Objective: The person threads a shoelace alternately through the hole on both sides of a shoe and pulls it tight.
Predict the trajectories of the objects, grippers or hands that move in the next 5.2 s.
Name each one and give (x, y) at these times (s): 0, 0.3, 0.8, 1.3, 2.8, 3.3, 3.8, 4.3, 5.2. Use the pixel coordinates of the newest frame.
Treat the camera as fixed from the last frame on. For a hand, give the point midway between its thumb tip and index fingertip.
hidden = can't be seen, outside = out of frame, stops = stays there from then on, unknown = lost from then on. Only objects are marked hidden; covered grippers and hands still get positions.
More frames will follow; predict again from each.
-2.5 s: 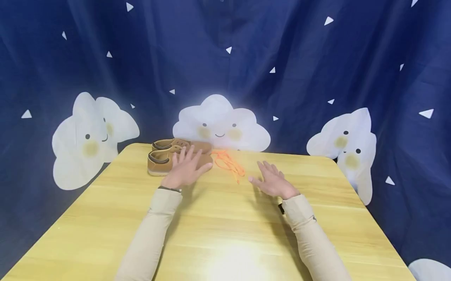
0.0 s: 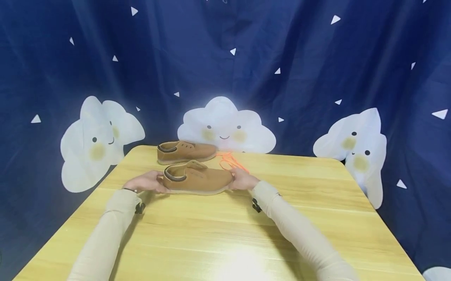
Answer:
brown leather shoe: (198, 180) (206, 188) (222, 200) (229, 206) stops
orange shoelace: (233, 164) (233, 164) (233, 164) (233, 164) (230, 168) (238, 145) (230, 123) (222, 167) (257, 211)
left hand: (169, 187) (175, 197) (194, 206) (204, 210) (203, 210) (197, 199) (216, 150) (228, 177) (228, 192)
right hand: (223, 184) (234, 193) (254, 206) (265, 212) (247, 158) (252, 122) (245, 119) (254, 167) (260, 201)

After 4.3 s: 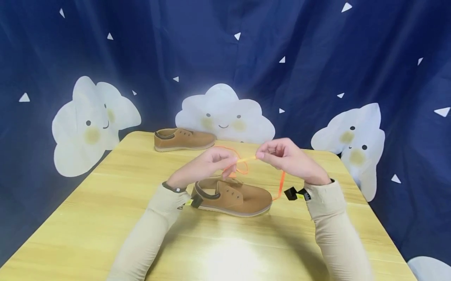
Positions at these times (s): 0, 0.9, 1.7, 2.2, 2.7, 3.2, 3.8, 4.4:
orange shoelace: (248, 159) (265, 206) (270, 206) (266, 219) (262, 229) (260, 231) stops
left hand: (231, 168) (229, 183) (221, 183) (230, 193) (235, 191) (236, 185) (239, 191) (241, 190)
right hand: (258, 159) (261, 192) (267, 207) (245, 205) (240, 207) (244, 209) (241, 209) (240, 208)

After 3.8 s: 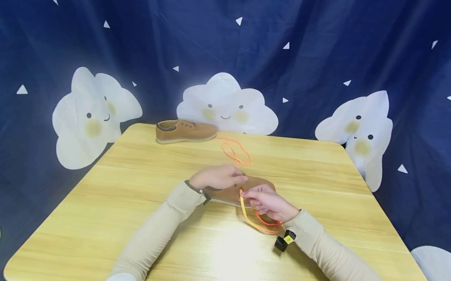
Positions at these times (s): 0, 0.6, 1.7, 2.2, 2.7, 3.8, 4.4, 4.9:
orange shoelace: (261, 224) (261, 223) (254, 215) (254, 214) (254, 214) (251, 212) (249, 209) (247, 198)
left hand: (241, 184) (243, 183) (248, 161) (236, 175) (238, 172) (244, 166) (235, 180) (232, 184)
right hand: (243, 201) (242, 200) (243, 184) (246, 181) (241, 180) (243, 172) (241, 165) (251, 147)

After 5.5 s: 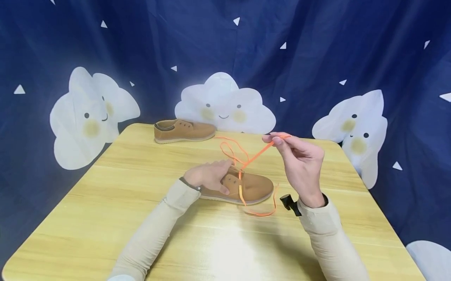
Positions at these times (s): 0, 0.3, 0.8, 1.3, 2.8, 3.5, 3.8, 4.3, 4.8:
orange shoelace: (242, 184) (242, 184) (242, 185) (241, 185) (243, 198) (242, 192) (241, 188) stops
left hand: (230, 182) (233, 172) (229, 179) (230, 184) (231, 183) (232, 182) (233, 181) (232, 178) (235, 175)
right hand: (271, 138) (276, 138) (267, 156) (249, 170) (242, 187) (238, 183) (260, 181) (256, 193) (257, 192)

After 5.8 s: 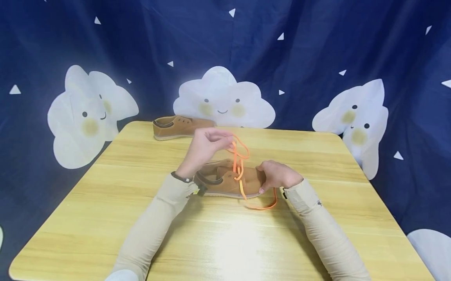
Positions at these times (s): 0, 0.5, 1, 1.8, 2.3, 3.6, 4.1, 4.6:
left hand: (232, 138) (216, 124) (200, 130) (206, 146) (229, 153) (244, 175) (250, 162) (249, 153)
right hand: (257, 185) (256, 184) (257, 184) (256, 185) (247, 211) (247, 154) (254, 146) (247, 154)

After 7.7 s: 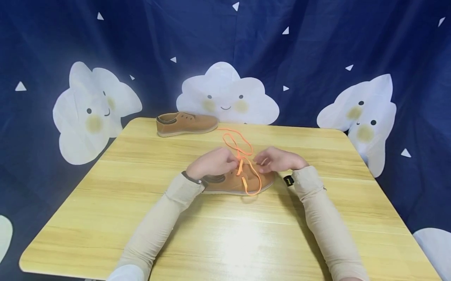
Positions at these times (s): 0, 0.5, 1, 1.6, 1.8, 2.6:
left hand: (231, 167) (235, 168) (240, 167) (239, 170) (234, 172) (228, 176)
right hand: (255, 168) (256, 180) (256, 180) (258, 183) (257, 182) (250, 169)

